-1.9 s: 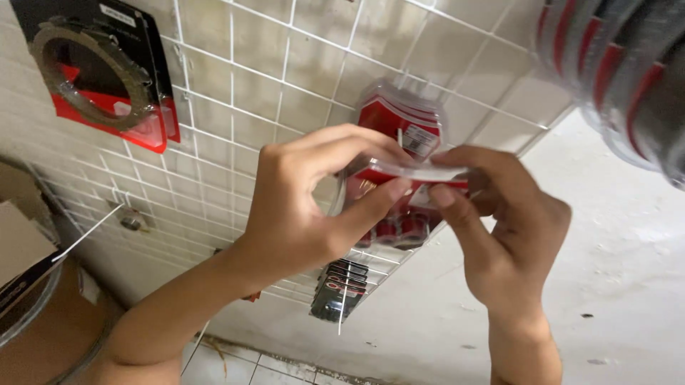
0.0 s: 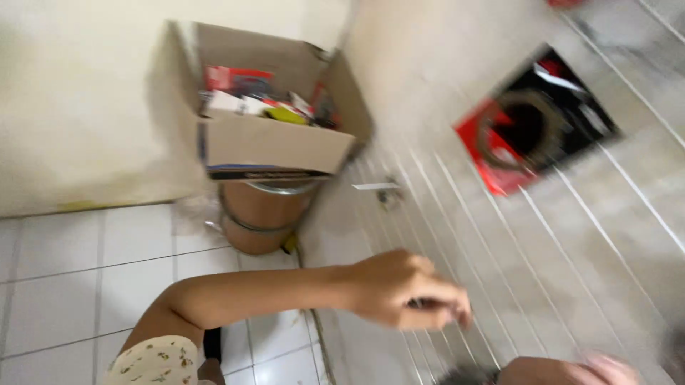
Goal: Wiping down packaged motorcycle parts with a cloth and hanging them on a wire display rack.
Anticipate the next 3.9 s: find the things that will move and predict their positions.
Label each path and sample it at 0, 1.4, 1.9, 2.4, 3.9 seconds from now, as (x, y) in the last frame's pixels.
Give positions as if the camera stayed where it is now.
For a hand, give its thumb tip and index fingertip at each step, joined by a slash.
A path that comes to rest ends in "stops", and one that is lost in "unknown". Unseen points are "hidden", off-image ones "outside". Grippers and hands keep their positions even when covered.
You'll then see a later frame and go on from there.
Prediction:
yellow cloth with black trim: (286, 114) (286, 114) (286, 114) (297, 133) (289, 25)
grey part in clear packaging: hidden (234, 101) (234, 101) (234, 101) (255, 66)
left hand: (452, 311)/(463, 316) (229, 106)/(214, 77) (239, 111)/(238, 99) (264, 127)/(263, 119) (280, 157)/(288, 130)

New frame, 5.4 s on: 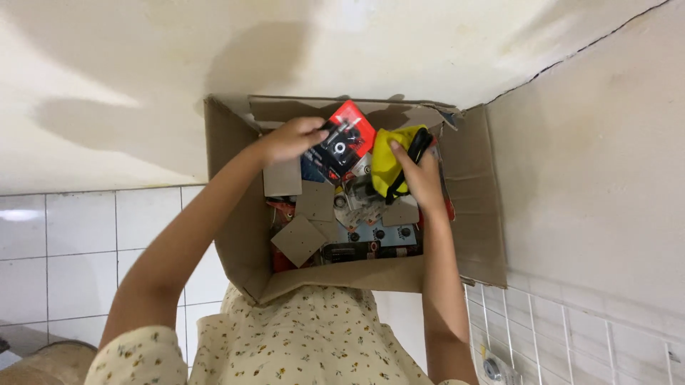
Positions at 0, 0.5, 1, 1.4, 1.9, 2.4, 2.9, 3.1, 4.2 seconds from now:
yellow cloth with black trim: (396, 158) (343, 200) (338, 189) (354, 185) (359, 192) (342, 199) (322, 230) (336, 215) (319, 220)
red and black parts pack with white back: (341, 141) (322, 173) (315, 185) (324, 196) (329, 200) (334, 176) (314, 166) (311, 171) (295, 166)
left hand: (325, 141)/(324, 147) (317, 154)/(344, 163) (289, 153)/(331, 145) (309, 164)/(341, 168) (314, 166)/(346, 171) (291, 151)/(336, 137) (253, 152)/(305, 120) (257, 156)/(309, 127) (237, 154)/(289, 120)
right hand: (392, 148)/(393, 146) (335, 199)/(341, 174) (319, 219)/(317, 184) (348, 212)/(340, 179) (350, 214)/(349, 183) (331, 223)/(336, 198) (316, 245)/(320, 224) (337, 224)/(331, 211) (316, 226)/(315, 213)

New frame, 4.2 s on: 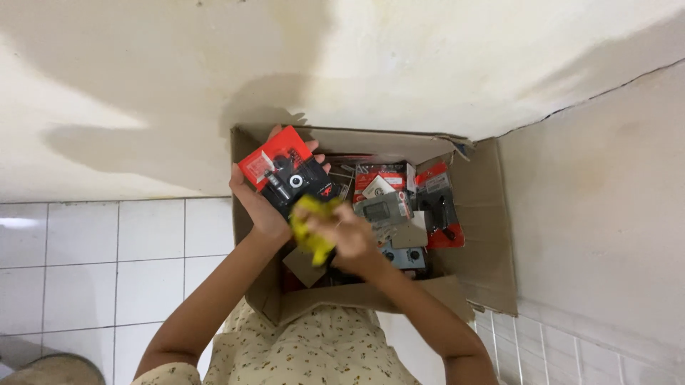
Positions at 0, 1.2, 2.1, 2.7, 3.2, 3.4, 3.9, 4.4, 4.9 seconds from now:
yellow cloth with black trim: (315, 227) (312, 237) (356, 196) (356, 197) (351, 215) (325, 235) (316, 246) (338, 226) (326, 235)
red and black parts pack with white back: (288, 175) (301, 183) (324, 211) (322, 206) (325, 223) (335, 194) (316, 191) (300, 186) (311, 188)
left hand: (233, 159)/(285, 125) (251, 159)/(301, 133) (309, 185)/(340, 162) (308, 186)/(341, 181) (318, 188)/(346, 193) (314, 178)/(352, 174) (270, 161)/(326, 147) (250, 160)/(306, 140) (270, 157)/(320, 147)
right hand: (313, 230)/(312, 217) (309, 254)/(299, 218) (347, 205)/(357, 180) (348, 204)/(349, 185) (342, 218)/(346, 194) (320, 237)/(324, 215) (313, 244)/(318, 223) (324, 229)/(330, 211) (318, 238)/(321, 217)

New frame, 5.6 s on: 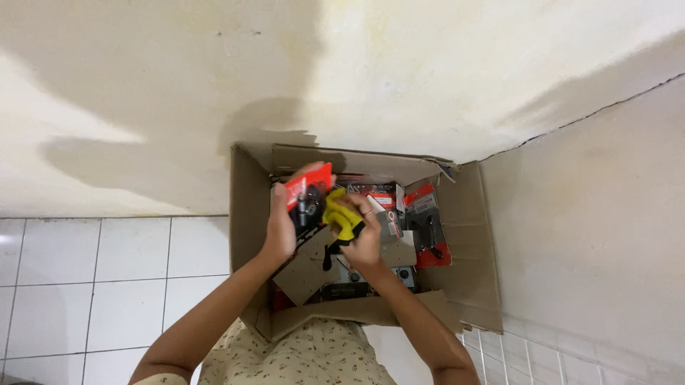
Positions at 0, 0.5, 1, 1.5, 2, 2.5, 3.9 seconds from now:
yellow cloth with black trim: (341, 217) (344, 224) (351, 223) (322, 237) (328, 243) (342, 241) (387, 213)
red and black parts pack with white back: (308, 200) (320, 210) (326, 223) (309, 199) (321, 206) (324, 214) (324, 210)
left hand: (279, 183)/(322, 168) (319, 199)/(331, 180) (328, 220)/(337, 203) (284, 184)/(317, 165) (305, 194)/(340, 177) (310, 193)/(338, 180) (328, 214)/(329, 180)
right hand: (333, 222)/(340, 201) (337, 220)/(346, 199) (341, 221)/(345, 206) (316, 244)/(318, 227) (320, 243)/(326, 229) (328, 252)/(332, 232) (371, 213)/(378, 200)

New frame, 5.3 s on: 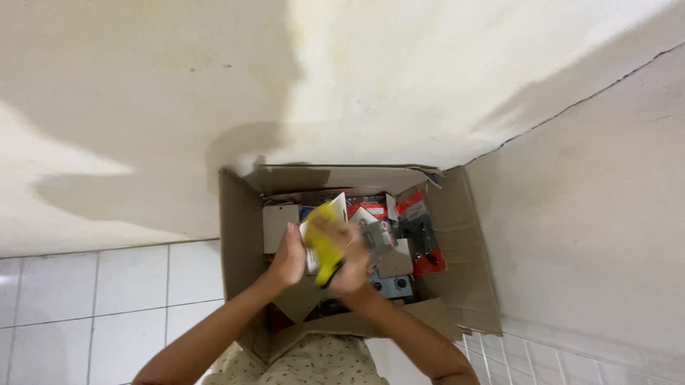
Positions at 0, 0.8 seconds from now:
yellow cloth with black trim: (324, 243) (311, 266)
red and black parts pack with white back: (323, 227) (307, 227)
left hand: (283, 220)/(318, 232) (277, 212)/(312, 208)
right hand: (327, 234)/(336, 217) (321, 250)/(310, 244)

